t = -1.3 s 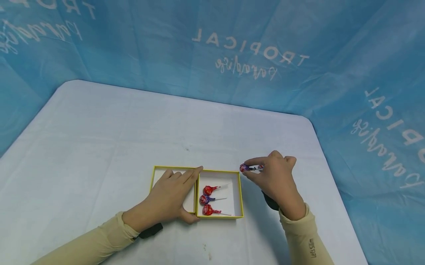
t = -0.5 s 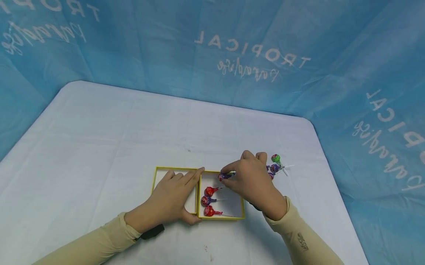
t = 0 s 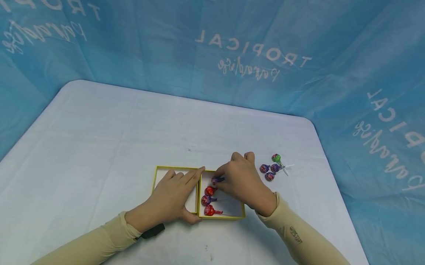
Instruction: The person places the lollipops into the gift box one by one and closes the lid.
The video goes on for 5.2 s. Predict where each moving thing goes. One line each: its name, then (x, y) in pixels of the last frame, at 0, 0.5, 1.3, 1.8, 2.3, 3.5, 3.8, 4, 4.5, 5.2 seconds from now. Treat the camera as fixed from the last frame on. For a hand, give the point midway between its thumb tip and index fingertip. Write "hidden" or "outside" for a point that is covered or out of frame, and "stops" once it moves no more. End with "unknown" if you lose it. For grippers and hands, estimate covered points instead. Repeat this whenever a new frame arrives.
purple lollipop: (216, 180) (211, 182) (208, 185) stops
right hand: (214, 184) (210, 185) (205, 188) (206, 187) (206, 186) (234, 176) (244, 176) (250, 174) (266, 172) (273, 173)

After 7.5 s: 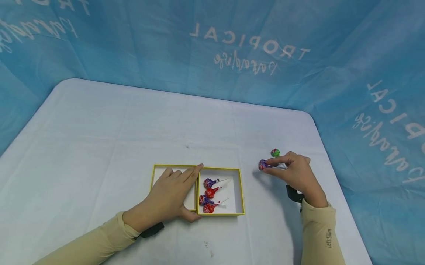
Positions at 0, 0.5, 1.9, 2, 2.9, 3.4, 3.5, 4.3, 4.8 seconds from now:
purple lollipop: (263, 166) (257, 167) (218, 194) (218, 195) (216, 201) stops
right hand: (266, 169) (260, 170) (220, 198) (219, 199) stops

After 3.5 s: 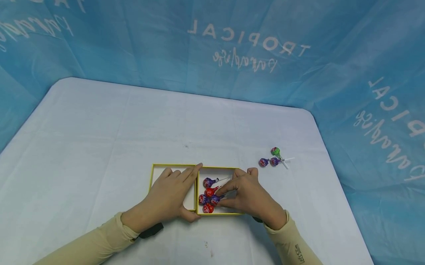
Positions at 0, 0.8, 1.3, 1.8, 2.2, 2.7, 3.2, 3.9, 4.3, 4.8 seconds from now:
right hand: (218, 203) (217, 201) (217, 202) (222, 196) (236, 185) (251, 175) (263, 168) (274, 164) (278, 162) (280, 162)

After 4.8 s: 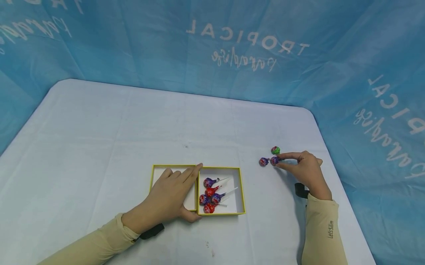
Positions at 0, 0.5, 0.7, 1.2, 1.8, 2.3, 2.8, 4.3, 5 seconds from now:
purple lollipop: (275, 160) (275, 161) (275, 161) (272, 159) (261, 159) (250, 163) (235, 170) (214, 182) (214, 182)
right hand: (280, 162) (279, 163) (279, 163) (277, 161) (263, 163) (250, 165) (236, 174) (215, 185) (216, 186)

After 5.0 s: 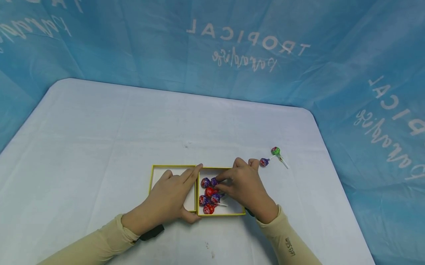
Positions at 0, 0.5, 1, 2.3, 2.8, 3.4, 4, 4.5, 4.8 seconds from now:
right hand: (216, 186) (215, 187) (216, 187) (238, 172) (256, 164) (270, 161) (269, 162) (267, 164) (266, 165)

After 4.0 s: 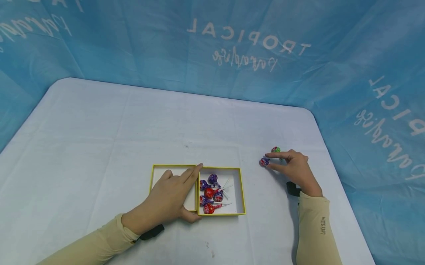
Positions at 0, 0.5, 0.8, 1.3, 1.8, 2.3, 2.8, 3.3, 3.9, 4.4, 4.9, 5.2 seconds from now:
purple lollipop: (264, 162) (264, 162) (263, 162) (261, 163) (260, 162) (253, 166) (231, 188) (220, 196) (215, 200) stops
right hand: (269, 162) (267, 164) (266, 164) (265, 165) (262, 165) (255, 169) (233, 191) (223, 200) (218, 204) stops

